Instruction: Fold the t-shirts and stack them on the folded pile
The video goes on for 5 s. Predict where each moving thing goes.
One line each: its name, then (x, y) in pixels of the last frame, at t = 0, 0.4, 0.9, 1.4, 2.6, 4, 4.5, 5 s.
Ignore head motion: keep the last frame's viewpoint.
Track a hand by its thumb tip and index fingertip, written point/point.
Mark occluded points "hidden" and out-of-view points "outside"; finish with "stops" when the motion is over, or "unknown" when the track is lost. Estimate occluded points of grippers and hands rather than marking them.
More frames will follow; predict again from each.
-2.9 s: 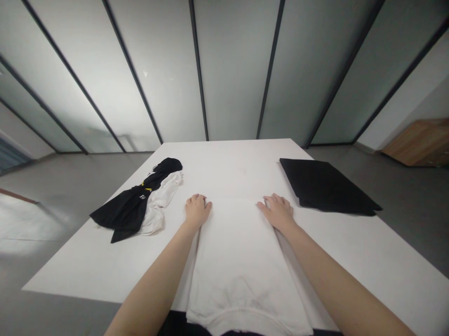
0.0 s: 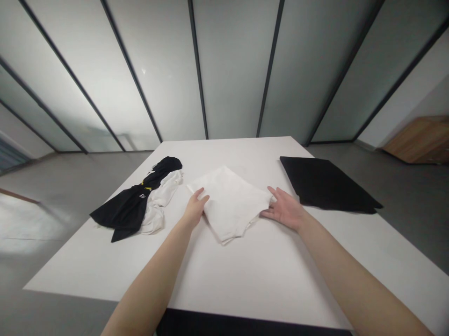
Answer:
folded white t-shirt: (230, 201) (232, 202) (236, 208) (237, 209) (232, 223) (274, 144) (317, 179) (318, 180)
left hand: (211, 195)/(206, 189) (222, 208)/(220, 205) (234, 235)/(238, 223) (214, 193)/(219, 194) (221, 207)/(220, 203) (219, 202)/(225, 209) (227, 207)/(230, 216) (227, 208)/(229, 218)
right hand: (272, 186)/(260, 192) (267, 197)/(273, 185) (269, 196)/(268, 191) (265, 201)/(269, 186) (261, 199)/(256, 200) (304, 132)/(291, 126) (339, 183)/(330, 174) unknown

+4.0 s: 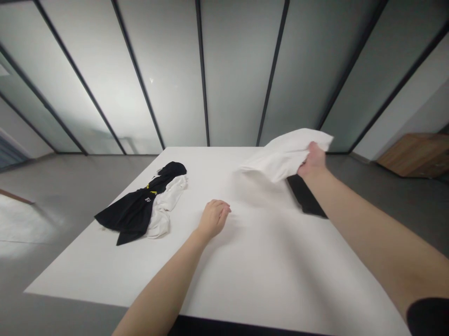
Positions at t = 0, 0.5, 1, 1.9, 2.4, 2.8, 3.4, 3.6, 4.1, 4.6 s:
folded white t-shirt: (284, 155) (322, 188) (324, 189) (327, 191) (317, 192) stops
left hand: (227, 207)/(232, 214) (234, 213)/(236, 222) (234, 214)/(236, 224) (236, 215)/(234, 225) (235, 215)/(233, 224) (235, 217)/(233, 225) (192, 195)/(186, 190) (174, 198)/(160, 194) (166, 196)/(159, 200) (163, 193)/(143, 189)
right hand: (307, 144)/(296, 138) (340, 193)/(332, 184) unknown

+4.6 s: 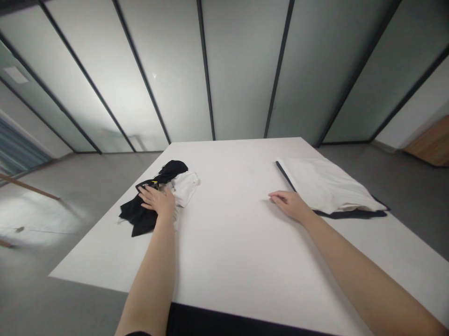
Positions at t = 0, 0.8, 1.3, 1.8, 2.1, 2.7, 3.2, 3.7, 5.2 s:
black t-shirt with LIFE print: (149, 196) (235, 208) (251, 200) (247, 198) (235, 194) (239, 192) (241, 189) (240, 188) (251, 199)
left hand: (166, 188)/(146, 184) (211, 197)/(210, 199) (206, 196)/(200, 186) (222, 197)/(220, 198) (197, 182)/(191, 177) (227, 205)/(231, 189) (237, 214)/(244, 205) (237, 208)/(241, 207) (222, 211)/(223, 209)
right hand: (272, 198)/(268, 198) (270, 205)/(263, 201) (288, 187)/(285, 182) (270, 198)/(272, 178) (274, 196)/(266, 190) (248, 225)/(239, 207) (251, 210)/(248, 215) (249, 210)/(243, 209) (263, 198)/(262, 196)

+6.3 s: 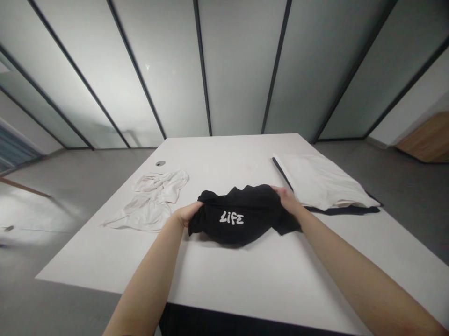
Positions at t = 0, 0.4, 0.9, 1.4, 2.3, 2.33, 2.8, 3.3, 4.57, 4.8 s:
black t-shirt with LIFE print: (239, 215) (230, 202) (240, 209) (235, 221) (238, 226) (238, 226) (240, 255) (239, 252) (230, 224) (231, 219)
left hand: (211, 201)/(213, 208) (198, 189)/(212, 198) (202, 185)/(215, 194) (234, 216)/(231, 202) (213, 191)/(210, 203) (215, 193)/(212, 198) (223, 216)/(209, 221) (209, 222)/(200, 223) (209, 199)/(202, 190) (206, 198)/(198, 189)

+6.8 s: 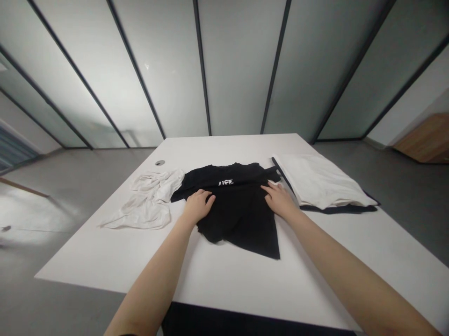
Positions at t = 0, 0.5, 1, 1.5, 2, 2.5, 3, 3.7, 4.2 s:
black t-shirt with LIFE print: (233, 201) (231, 198) (229, 190) (232, 190) (230, 190) (230, 187) stops
left hand: (212, 196)/(212, 195) (198, 197)/(203, 187) (190, 192)/(184, 187) (212, 201)/(212, 189) (195, 185)/(193, 182) (204, 193)/(201, 188) (191, 180)/(188, 174) (210, 200)/(210, 185) (201, 207)/(219, 198)
right hand: (268, 195)/(260, 187) (261, 198)/(258, 190) (274, 184)/(273, 179) (269, 189)/(271, 183) (278, 187)/(278, 182) (266, 195)/(270, 181) (277, 189)/(272, 183) (271, 195)/(271, 180) (270, 202)/(262, 192)

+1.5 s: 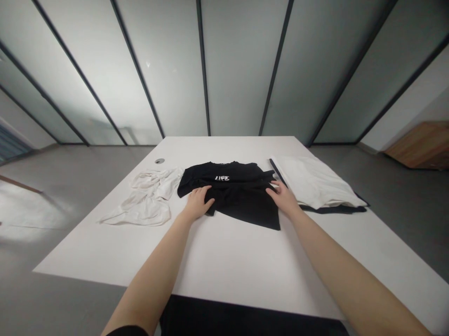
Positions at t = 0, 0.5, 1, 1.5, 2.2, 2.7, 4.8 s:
left hand: (211, 199)/(212, 188) (195, 184)/(193, 181) (203, 191)/(201, 187) (191, 178)/(189, 172) (210, 198)/(210, 183) (201, 204)/(218, 196) (191, 178)/(189, 182)
right hand: (266, 189)/(269, 184) (276, 187)/(275, 182) (264, 194)/(268, 182) (274, 189)/(270, 183) (269, 195)/(269, 180) (267, 201)/(260, 191) (288, 183)/(282, 185)

